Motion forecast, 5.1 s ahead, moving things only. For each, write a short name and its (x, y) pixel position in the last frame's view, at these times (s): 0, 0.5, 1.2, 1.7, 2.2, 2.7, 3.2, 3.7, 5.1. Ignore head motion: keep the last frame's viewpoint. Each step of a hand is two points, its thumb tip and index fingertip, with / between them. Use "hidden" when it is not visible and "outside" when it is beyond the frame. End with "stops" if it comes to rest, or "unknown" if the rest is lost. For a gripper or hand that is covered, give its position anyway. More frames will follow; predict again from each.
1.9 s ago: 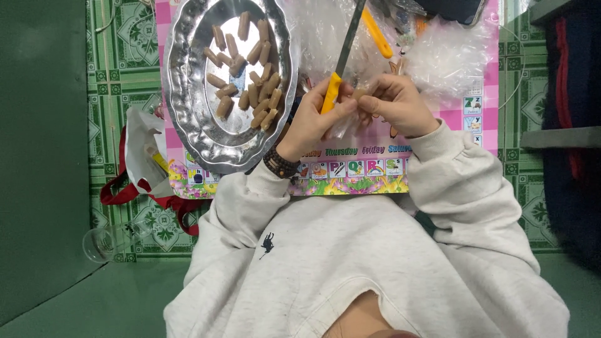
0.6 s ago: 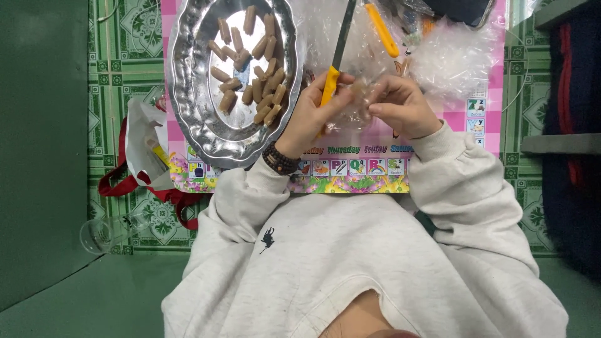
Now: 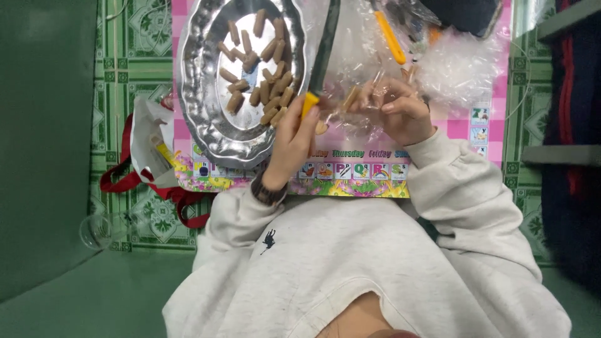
knife with yellow handle: (316, 83) (246, 143) (224, 166) (201, 146) (233, 141) (245, 144) (263, 140) (328, 130) (314, 68)
small brown sausage: (351, 99) (274, 110) (269, 113) (275, 115) stops
clear plastic wrapper: (355, 111) (280, 124) (268, 139) (332, 117) (440, 77) hidden hidden hidden hidden
small brown sausage: hidden hidden hidden hidden hidden hidden hidden (354, 129) (342, 110)
clear plastic wrapper: hidden hidden hidden hidden hidden hidden hidden (354, 129) (342, 108)
left hand: (312, 110)/(320, 100) (235, 163)/(243, 161) (204, 181)/(214, 187) (193, 169)/(198, 168) (224, 163)/(229, 155) (233, 165)/(238, 160) (251, 160)/(257, 152) (323, 152)/(316, 151) (342, 101)/(322, 69)
right hand: (383, 105)/(379, 106) (307, 119)/(305, 118) (283, 139)/(286, 138) (353, 119)/(352, 111) (420, 101)/(433, 91) (393, 103)/(423, 57) (423, 89)/(432, 52) (360, 130)/(355, 119) (344, 119)/(351, 91)

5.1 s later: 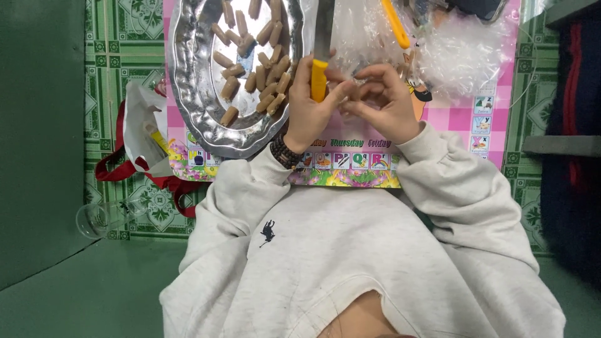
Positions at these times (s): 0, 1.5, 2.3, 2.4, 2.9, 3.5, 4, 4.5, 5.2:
knife with yellow handle: (321, 52) (319, 60) (207, 113) (206, 118) (203, 123) (207, 138) (207, 138) (204, 130) (244, 134)
small brown sausage: (349, 97) (347, 95) (248, 70) (246, 78) (245, 84) (245, 93) (242, 96) (244, 109) (244, 109)
clear plastic wrapper: (349, 95) (346, 103) (252, 62) (244, 67) (250, 91) (242, 106) (244, 108) (262, 94) (454, 46)
left hand: (350, 87)/(330, 53) (329, 92)/(328, 79) (208, 143)/(206, 132) (205, 147)/(202, 134) (199, 148)/(204, 140) (198, 159)/(206, 156) (198, 161)/(204, 153) (198, 158)/(204, 152) (236, 161)/(239, 148)
right hand: (351, 106)/(360, 76) (358, 96)/(357, 92) (259, 67)/(260, 66) (250, 67)/(250, 64) (261, 82)/(261, 84) (260, 92)/(261, 91) (261, 94)/(259, 94) (272, 98)/(271, 93) (428, 72)/(443, 63)

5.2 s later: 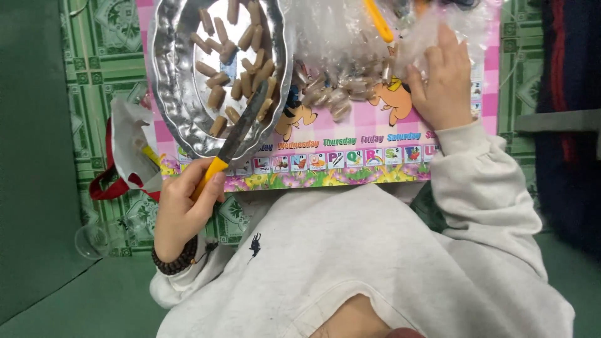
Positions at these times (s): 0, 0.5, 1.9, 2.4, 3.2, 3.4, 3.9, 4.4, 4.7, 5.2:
knife with yellow handle: (228, 148) (239, 148) (290, 97) (286, 82) (240, 86) (247, 86) (285, 88) (271, 80) stops
small brown sausage: hidden hidden (323, 127) (321, 119) (316, 107) (310, 106) (320, 110) stops
clear plastic wrapper: hidden hidden (323, 127) (321, 119) (317, 105) (314, 103) (332, 106) (333, 97) stops
left hand: (222, 176)/(224, 163) (231, 179)/(234, 166) (317, 134)/(303, 124) (315, 119)/(300, 111) (287, 104)/(273, 111) (295, 107)/(280, 109) (318, 125)/(300, 118) (311, 116)/(291, 111) stops
right hand: (410, 67)/(424, 58) (402, 76)/(411, 39) (325, 128)/(324, 131) (326, 122)/(327, 126) (334, 98)/(328, 83) (327, 102)/(331, 81) (330, 114)/(339, 67) outside outside outside

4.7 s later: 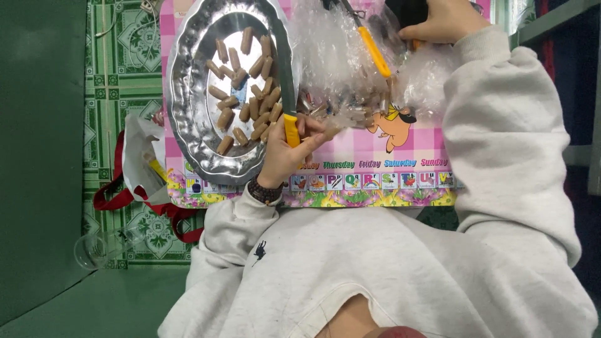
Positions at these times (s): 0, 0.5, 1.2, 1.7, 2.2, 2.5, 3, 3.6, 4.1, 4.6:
knife with yellow handle: (288, 102) (290, 103) (291, 105) (290, 107) (273, 99) (278, 101) (244, 104) (259, 158) (238, 172) (225, 181)
small brown sausage: (331, 131) (332, 131) (329, 138) (324, 140) (323, 134) (316, 122) (312, 126) (263, 129) (245, 150) (240, 135)
clear plastic wrapper: (344, 122) (345, 122) (341, 127) (341, 128) (331, 117) (327, 122) (318, 121) (283, 128) (274, 148) (268, 151)
left hand: (322, 140)/(303, 132) (322, 139)/(302, 133) (322, 142)/(306, 135) (325, 142)/(309, 134) (312, 126)/(297, 121) (319, 125)/(300, 121) (285, 119)/(274, 126) (259, 177)/(257, 178) (232, 189)/(237, 193) (216, 199)/(222, 203)
right hand: (406, 36)/(421, 10) (408, 34)/(424, 13) (383, 220)/(375, 209) (371, 148)/(377, 125) (337, 127)/(340, 91) (338, 128)/(338, 121) (345, 118)/(347, 120) (303, 127)/(308, 127) (292, 141)/(296, 141) (285, 146)/(290, 146)

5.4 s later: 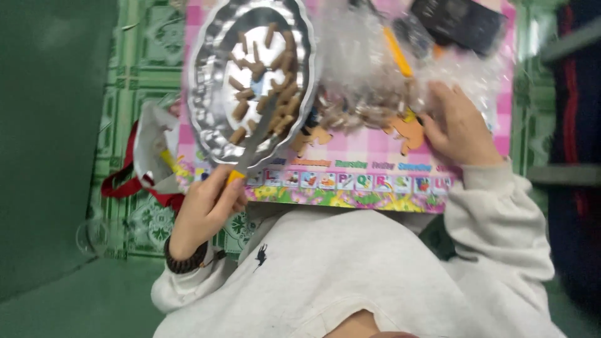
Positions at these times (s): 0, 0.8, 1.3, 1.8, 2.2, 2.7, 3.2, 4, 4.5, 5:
knife with yellow handle: (245, 160) (317, 156) (347, 164) (345, 160) (346, 158) (345, 156) (365, 92) (363, 90) (359, 90) (337, 85)
clear plastic wrapper: (432, 92) (457, 91) hidden hidden hidden hidden hidden hidden hidden hidden
plastic-wrapped brown sausage: hidden hidden hidden hidden hidden (398, 124) (373, 130) (364, 123) (363, 125) (374, 111)
left hand: (240, 184)/(245, 179) (307, 180)/(313, 171) (339, 182)/(343, 180) (335, 176)/(343, 174) (336, 176)/(343, 173) (335, 171)/(341, 169) (375, 129)/(358, 112) (369, 127)/(362, 111) (361, 117)/(362, 108) (350, 120)/(357, 91)
right hand: (428, 119)/(432, 85) (423, 126)/(429, 93) (433, 107)/(439, 93) (410, 114)/(412, 98) (405, 114)/(413, 97) (402, 133)/(400, 121) (383, 126)/(379, 112) (364, 133)/(367, 125) (362, 129)/(364, 123) (405, 93)/(414, 95)

